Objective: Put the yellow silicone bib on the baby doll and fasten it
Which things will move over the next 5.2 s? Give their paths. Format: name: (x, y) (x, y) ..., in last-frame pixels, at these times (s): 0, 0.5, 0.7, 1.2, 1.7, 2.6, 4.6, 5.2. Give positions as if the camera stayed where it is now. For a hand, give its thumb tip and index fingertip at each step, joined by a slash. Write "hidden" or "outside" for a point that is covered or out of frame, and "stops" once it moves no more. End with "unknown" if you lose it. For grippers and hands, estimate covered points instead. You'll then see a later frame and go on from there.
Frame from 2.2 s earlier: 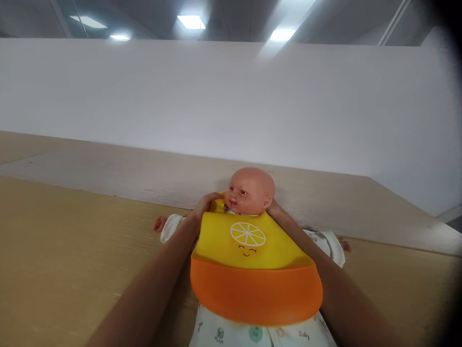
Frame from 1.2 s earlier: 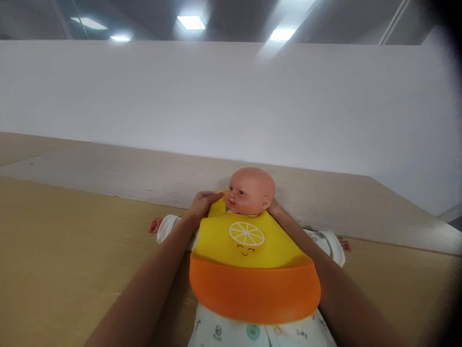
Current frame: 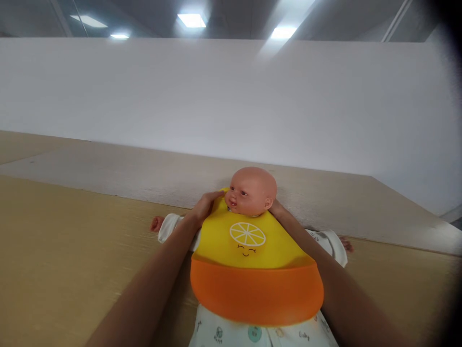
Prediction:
yellow and orange silicone bib: (254, 262) (252, 260) (251, 257) (251, 254) (248, 251) (245, 246) (244, 238) (247, 250)
baby doll in white patterned pajamas: (256, 289) (254, 288) (254, 287) (254, 284) (252, 282) (249, 278) stops
left hand: (226, 194)/(232, 197) (228, 197)/(229, 198) (228, 197)/(226, 200) (225, 202)/(225, 196) (224, 197)/(224, 197) (222, 199)/(222, 193) unknown

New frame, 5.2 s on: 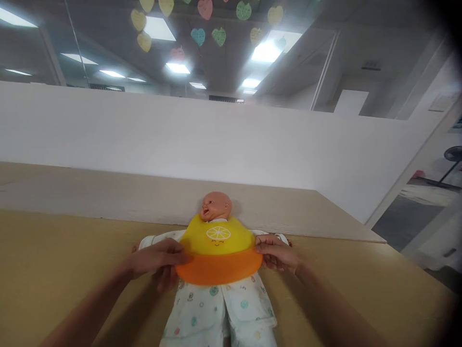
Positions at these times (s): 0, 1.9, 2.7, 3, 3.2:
left hand: (190, 256)/(177, 274) (168, 239)/(170, 234) (170, 235)/(168, 240) (169, 236)/(170, 235) (164, 234)/(166, 230)
right hand: (253, 247)/(257, 250) (268, 229)/(269, 240) (269, 234)/(266, 236) (270, 235)/(266, 233) (280, 232)/(274, 226)

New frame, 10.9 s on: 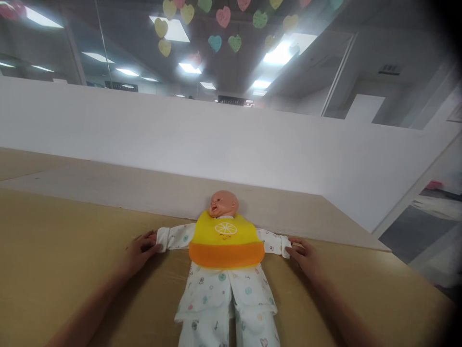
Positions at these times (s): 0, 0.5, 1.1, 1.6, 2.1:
left hand: (162, 244)/(158, 250) (165, 243)/(161, 248) (164, 247)/(160, 248) (164, 242)/(160, 248) (157, 239)/(159, 240)

